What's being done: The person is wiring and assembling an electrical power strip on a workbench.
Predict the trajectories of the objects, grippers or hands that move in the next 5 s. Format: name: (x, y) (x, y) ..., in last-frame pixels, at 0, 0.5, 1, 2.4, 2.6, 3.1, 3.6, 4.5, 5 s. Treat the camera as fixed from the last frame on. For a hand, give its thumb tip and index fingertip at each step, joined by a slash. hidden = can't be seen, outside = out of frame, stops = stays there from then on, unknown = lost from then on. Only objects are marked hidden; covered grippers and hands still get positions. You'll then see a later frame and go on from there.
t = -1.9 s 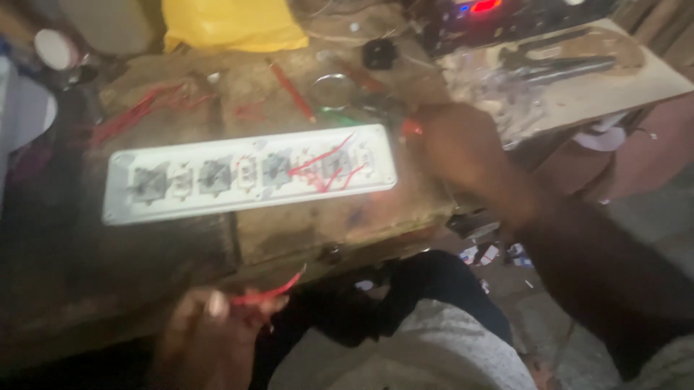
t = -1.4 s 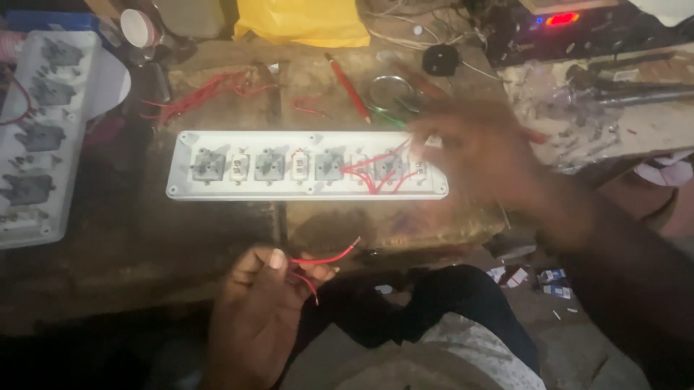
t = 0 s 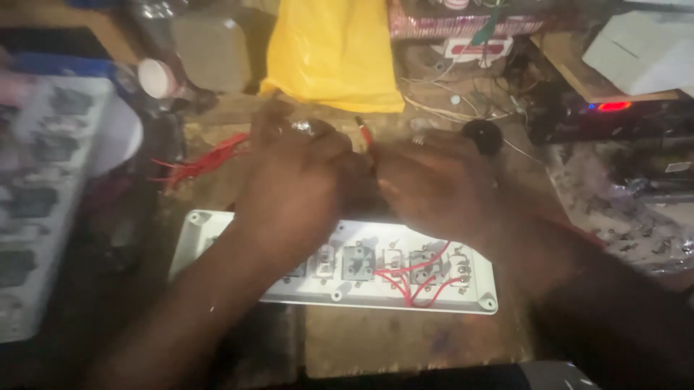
short red wire: hidden hidden hidden hidden hidden (345, 166) (345, 159) (341, 176) (346, 181)
left hand: (364, 188)/(357, 177) (342, 190)/(356, 181) (340, 192)/(362, 175) (370, 199)/(358, 195) (357, 195)/(360, 190) (366, 179)/(362, 174) (357, 155)/(346, 168) (371, 181)/(379, 199) (364, 185)/(374, 186)
right hand: (380, 183)/(373, 170) (375, 185)/(368, 170) (377, 184)/(369, 176) (383, 194)/(379, 185) (386, 185)/(390, 194) (397, 173)/(395, 175) (370, 221)/(371, 190) (394, 184)/(400, 165) (409, 176)/(405, 179)

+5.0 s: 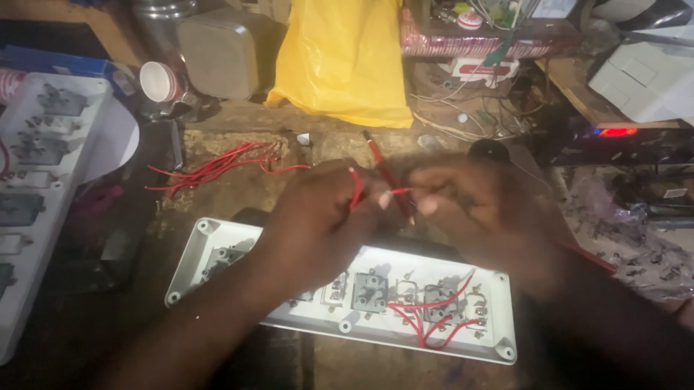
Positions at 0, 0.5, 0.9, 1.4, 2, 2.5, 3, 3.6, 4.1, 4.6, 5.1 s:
short red wire: (356, 199) (360, 204) (351, 201) (360, 206) (358, 218) (355, 210) (354, 199) (357, 201) (365, 218) (345, 207) (355, 216)
left hand: (378, 206)/(388, 207) (378, 208)/(381, 201) (374, 203)/(381, 212) (377, 213)/(380, 203) (377, 213)/(382, 202) (371, 214)/(379, 203) (378, 205)/(372, 208) (380, 208)/(375, 205) (381, 215)/(373, 203) (370, 204)/(366, 198) (384, 223)/(389, 217)
right hand: (422, 195)/(416, 198) (417, 201)/(419, 197) (415, 203)/(423, 177) (421, 194)/(408, 186) (409, 212)/(413, 203) (421, 186)/(424, 209) (409, 217)/(409, 207) (425, 191)/(420, 191) (409, 190)/(413, 198) (478, 281)/(461, 263) (448, 256)/(446, 251)

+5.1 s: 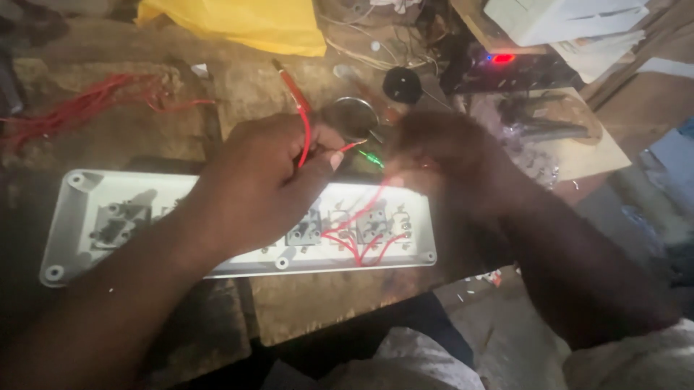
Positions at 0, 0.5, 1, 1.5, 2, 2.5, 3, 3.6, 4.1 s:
short red wire: (304, 155) (315, 164) (308, 166) (320, 167) (324, 173) (328, 175) (335, 173) (338, 174) (346, 176)
left hand: (336, 159)/(339, 153) (345, 171)/(351, 174) (349, 167)/(356, 173) (362, 169)/(369, 179) (368, 180)/(372, 189) (369, 189)/(370, 198) (375, 194)/(371, 203) (374, 195)/(359, 208) (364, 201)/(351, 200)
right hand: (393, 187)/(390, 183) (351, 176)/(363, 161) (354, 178)/(364, 154) (367, 191)/(377, 158) (370, 197)/(381, 166) (385, 193)/(393, 167) (390, 185)/(395, 175) (392, 186)/(389, 172) (396, 185)/(387, 170)

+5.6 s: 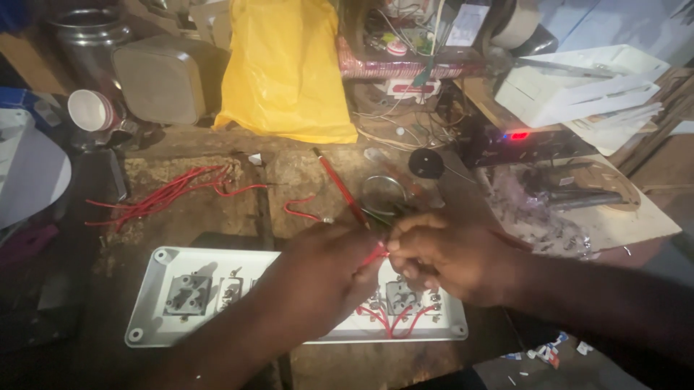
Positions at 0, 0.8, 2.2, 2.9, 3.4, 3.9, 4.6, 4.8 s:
short red wire: (371, 257) (367, 253) (352, 239) (356, 245) (367, 260) (363, 249) (363, 247) (369, 258)
red-handled pliers: (504, 237) (504, 237) (494, 239) (480, 241) (486, 288) (476, 254) (477, 252) (482, 300)
left hand: (372, 269)/(371, 256) (381, 263)/(374, 262) (375, 253)/(376, 254) (379, 257)/(381, 261) (380, 259)/(383, 250) (383, 257)/(383, 249) (382, 257)/(381, 251) (379, 255)/(386, 245)
right hand: (398, 244)/(406, 255) (401, 259)/(400, 252) (538, 309)/(496, 248) (516, 263)/(508, 252) (522, 281)/(504, 255) (498, 290)/(507, 272) (505, 286)/(522, 274) (534, 313)/(512, 285)

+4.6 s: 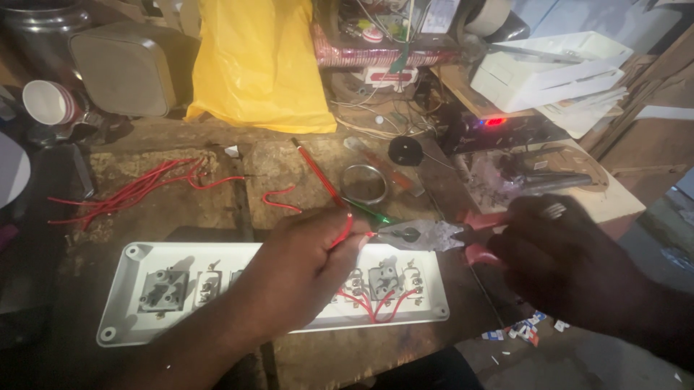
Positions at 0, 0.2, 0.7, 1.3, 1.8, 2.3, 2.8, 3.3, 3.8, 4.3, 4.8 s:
short red wire: (344, 235) (350, 245) (346, 239) (353, 249) (346, 242) (353, 249) (345, 244) (350, 253) (325, 216) (324, 218) (333, 226)
red-handled pliers: (455, 235) (462, 282) (460, 239) (464, 270) (463, 248) (463, 270) (462, 250) (461, 261) (475, 224) (430, 217) (497, 232)
left hand: (363, 243)/(362, 238) (359, 242)/(366, 231) (366, 244)/(365, 235) (362, 246)/(372, 232) (362, 246)/(369, 231) (362, 250)/(374, 230) (363, 244)/(372, 229) (358, 250)/(369, 232) (355, 229)/(361, 222) (352, 228)/(357, 229) (359, 237)/(366, 236)
right hand: (483, 267)/(498, 255) (511, 292)/(490, 266) (488, 279)/(472, 249) (502, 289)/(480, 255) (491, 294)/(471, 257) (504, 297)/(484, 259) (493, 298)/(471, 255) (495, 292)/(479, 262) (486, 251)/(473, 236) (431, 232)/(430, 211) (380, 228)/(378, 224)

